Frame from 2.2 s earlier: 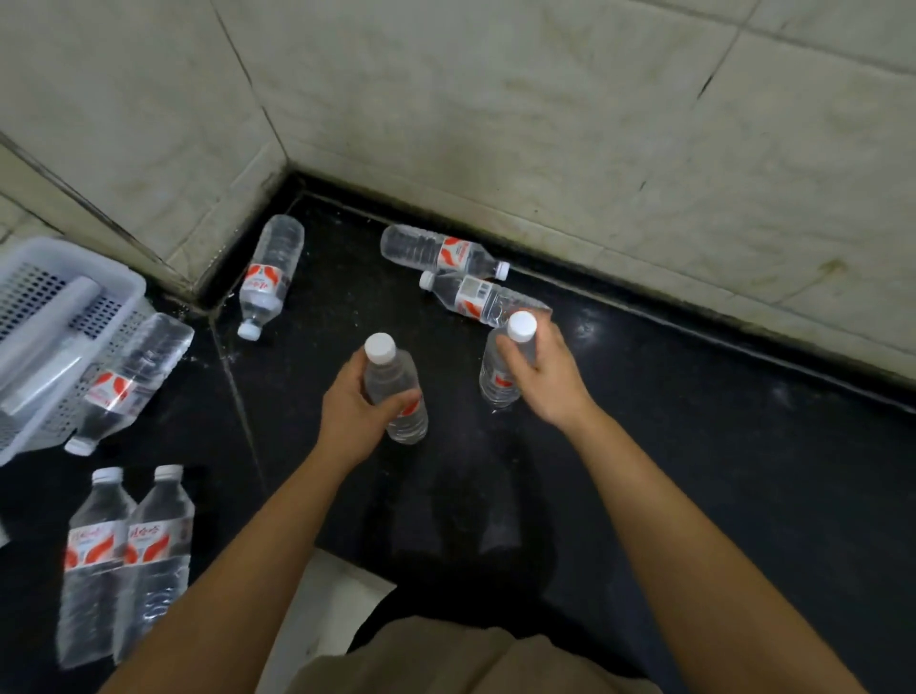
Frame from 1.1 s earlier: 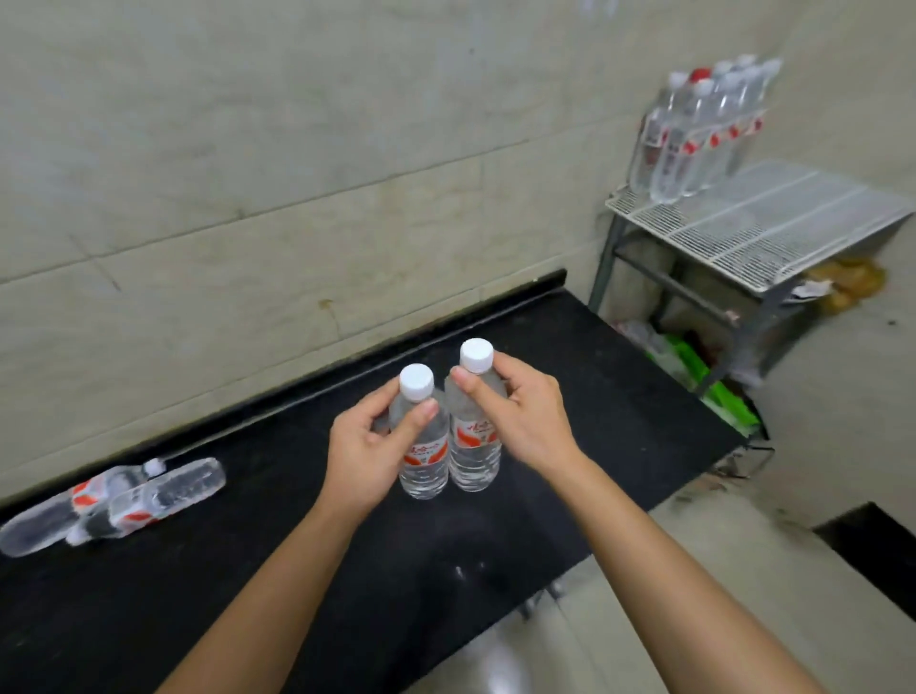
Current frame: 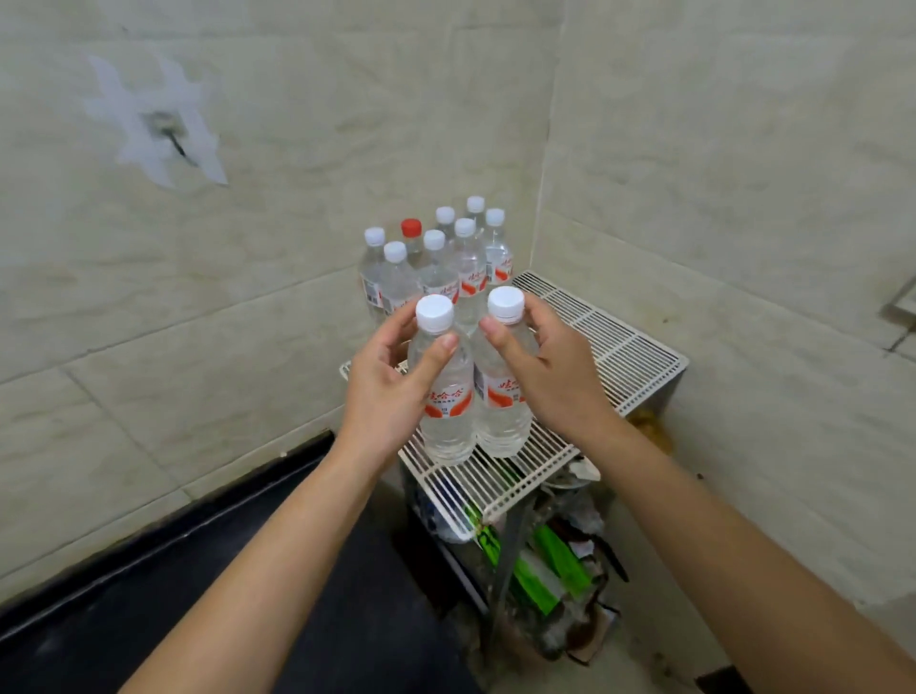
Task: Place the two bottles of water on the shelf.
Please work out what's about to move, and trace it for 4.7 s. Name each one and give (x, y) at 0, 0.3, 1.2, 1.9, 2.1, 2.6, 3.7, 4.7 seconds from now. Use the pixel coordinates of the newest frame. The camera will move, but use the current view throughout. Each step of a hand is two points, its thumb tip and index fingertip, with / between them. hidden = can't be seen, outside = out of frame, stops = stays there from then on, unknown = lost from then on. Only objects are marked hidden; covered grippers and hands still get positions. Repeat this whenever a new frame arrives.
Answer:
clear water bottle with white cap: (444, 384) (437, 350) (424, 332) stops
clear water bottle with white cap: (502, 376) (509, 331) (462, 315) (453, 317) (453, 315) (461, 313) stops
left hand: (454, 336)/(435, 297) (441, 300)/(427, 279) (440, 284)/(395, 284) (448, 294)/(417, 292) (453, 287)/(417, 295) (267, 485)/(179, 486) unknown
right hand: (487, 318)/(490, 300) (499, 277)/(488, 271) (459, 349)/(469, 296) (459, 359)/(463, 316) (461, 360)/(466, 316) (342, 434)/(325, 371) unknown

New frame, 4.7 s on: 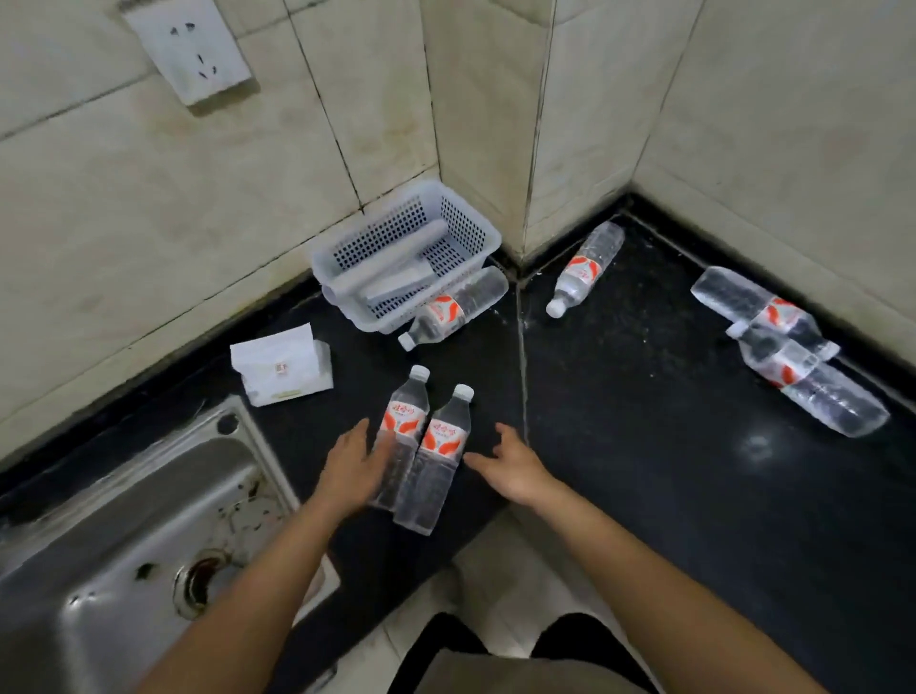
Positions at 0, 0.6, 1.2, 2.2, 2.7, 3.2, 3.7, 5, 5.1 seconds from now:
clear water bottle with white cap: (399, 436) (407, 436) (551, 409) hidden hidden hidden hidden hidden hidden
clear water bottle with white cap: (437, 458) (442, 456) (599, 441) hidden hidden hidden hidden hidden hidden
left hand: (391, 433)/(362, 421) (419, 380)/(416, 422) (584, 367)/(569, 379) unknown
right hand: (461, 453)/(498, 423) (446, 403)/(444, 434) (627, 385)/(614, 399) unknown

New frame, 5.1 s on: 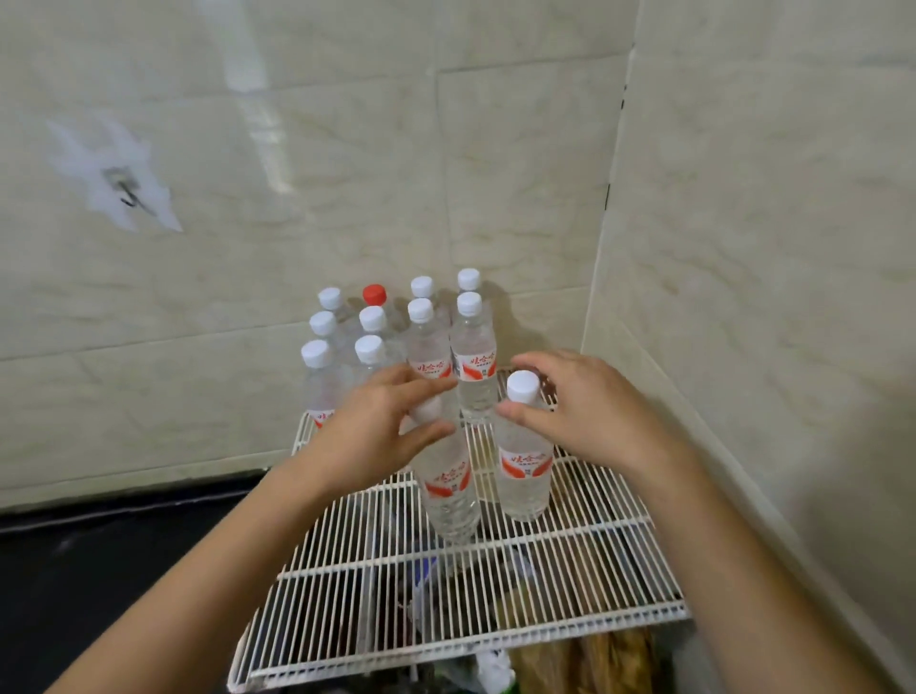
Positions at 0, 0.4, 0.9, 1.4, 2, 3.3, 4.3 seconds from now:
clear water bottle with white cap: (444, 471) (427, 418) (419, 400) (423, 395) (418, 385) hidden hidden
clear water bottle with white cap: (524, 451) (507, 416) (475, 393) (476, 391) (480, 368) hidden hidden
left hand: (454, 425)/(457, 379) (442, 376)/(440, 336) (433, 358)/(431, 328) (432, 364)/(434, 324) (313, 434)/(273, 383) outside outside
right hand: (498, 407)/(503, 370) (484, 370)/(506, 371) (451, 354)/(469, 336) (455, 360)/(470, 324) (381, 404)/(406, 332) outside outside

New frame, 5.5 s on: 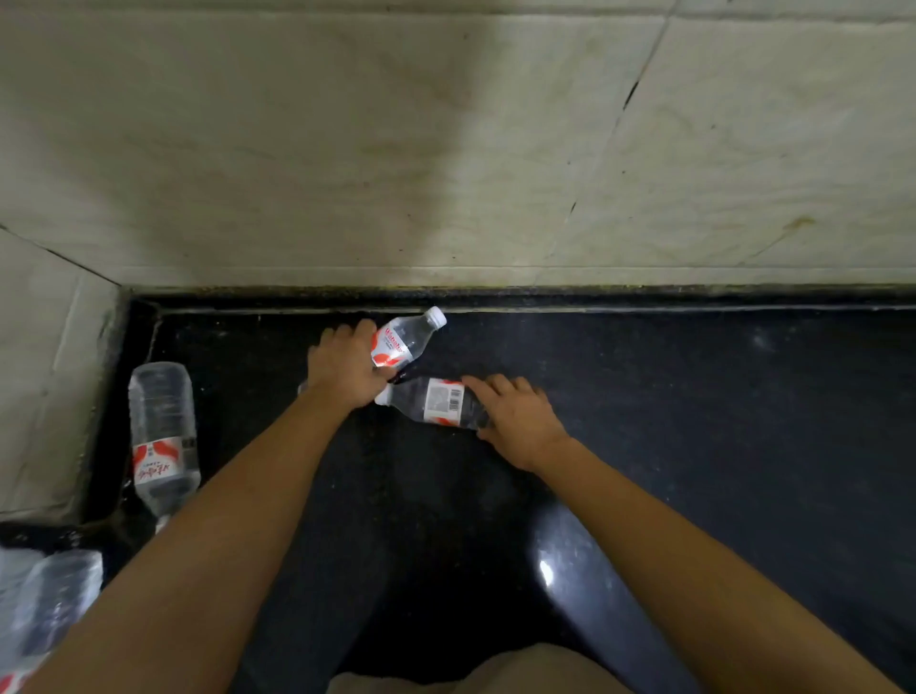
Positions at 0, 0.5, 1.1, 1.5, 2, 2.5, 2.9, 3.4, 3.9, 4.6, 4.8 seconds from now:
clear water bottle with white cap: (381, 351) (403, 485) (386, 477) (361, 487) (472, 423) outside outside outside hidden outside outside
clear water bottle with white cap: (452, 403) (538, 455) (544, 442) (569, 441) (708, 450) outside outside outside outside outside outside
left hand: (393, 370)/(367, 338) (396, 472)/(396, 475) (436, 479)/(343, 469) (396, 489)/(346, 484) (502, 435)/(476, 420) outside outside unknown
right hand: (480, 429)/(467, 371) (553, 479)/(573, 448) (497, 468)/(572, 413) (547, 458)/(590, 420) (696, 460)/(702, 445) outside outside unknown

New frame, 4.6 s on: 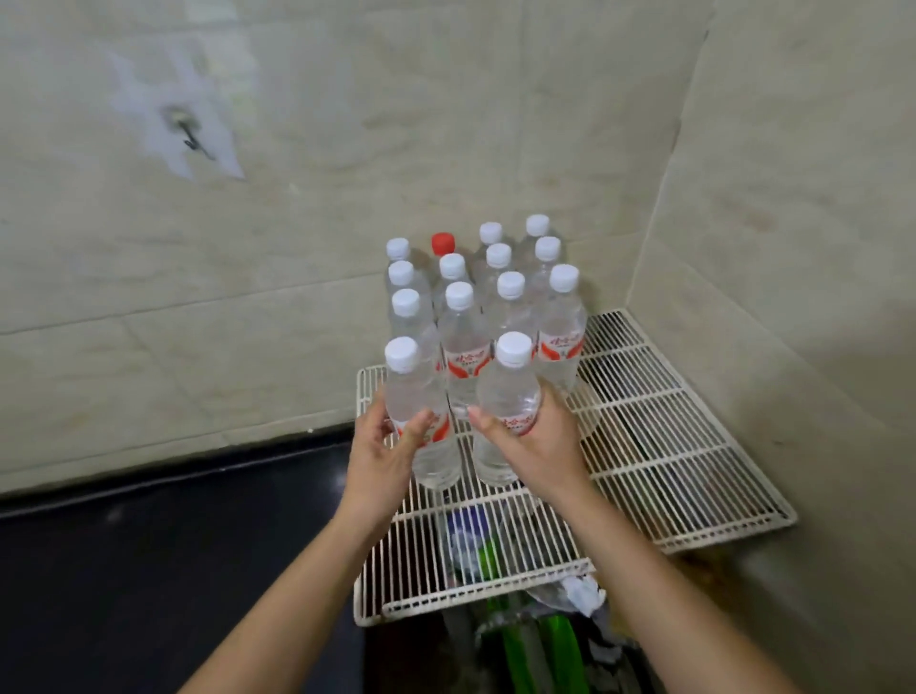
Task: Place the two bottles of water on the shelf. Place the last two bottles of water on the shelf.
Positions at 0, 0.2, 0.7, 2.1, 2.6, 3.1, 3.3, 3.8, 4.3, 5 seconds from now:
clear water bottle with white cap: (505, 411) (496, 410) (478, 401) hidden hidden hidden hidden hidden hidden hidden
left hand: (437, 406)/(423, 381) (454, 432)/(430, 390) (435, 469)/(425, 438) outside unknown
right hand: (471, 409)/(497, 380) (463, 443)/(494, 381) (480, 467)/(487, 421) (106, 638)/(115, 541) outside outside outside outside outside outside

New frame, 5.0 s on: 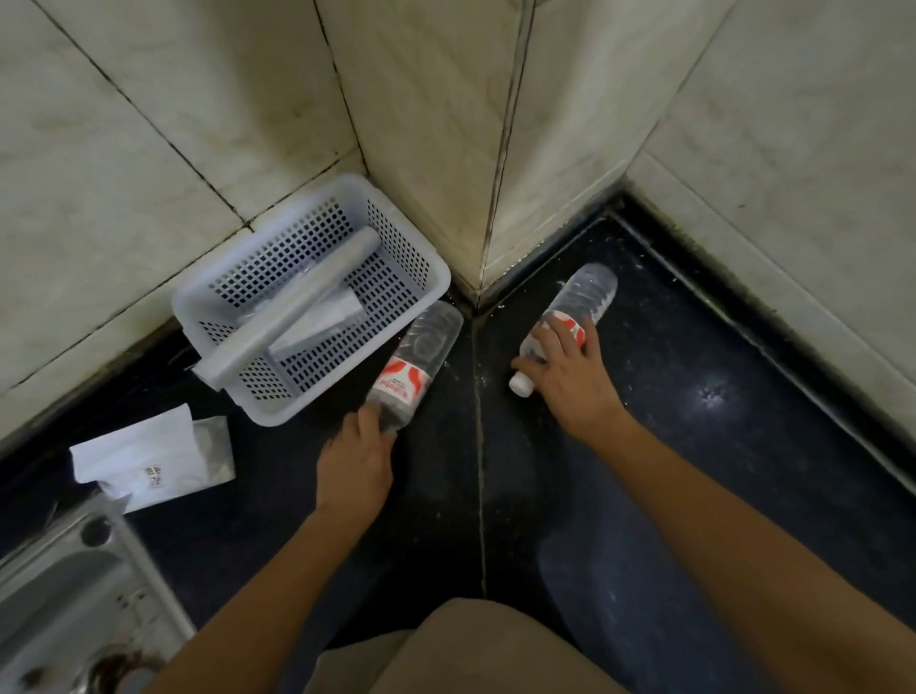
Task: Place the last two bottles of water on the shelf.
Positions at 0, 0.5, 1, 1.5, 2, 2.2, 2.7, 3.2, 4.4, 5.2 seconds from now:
clear water bottle with white cap: (411, 369) (451, 392) (437, 395) (455, 454) outside outside hidden hidden hidden hidden
clear water bottle with white cap: (568, 323) (564, 377) (545, 379) (603, 499) outside outside hidden hidden hidden hidden
left hand: (391, 436)/(372, 419) (461, 361)/(442, 354) (454, 394)/(424, 355) (482, 395)/(474, 389) outside outside unknown
right hand: (552, 396)/(523, 360) (561, 373)/(586, 348) (533, 408)/(568, 344) (626, 505)/(646, 463) outside outside unknown

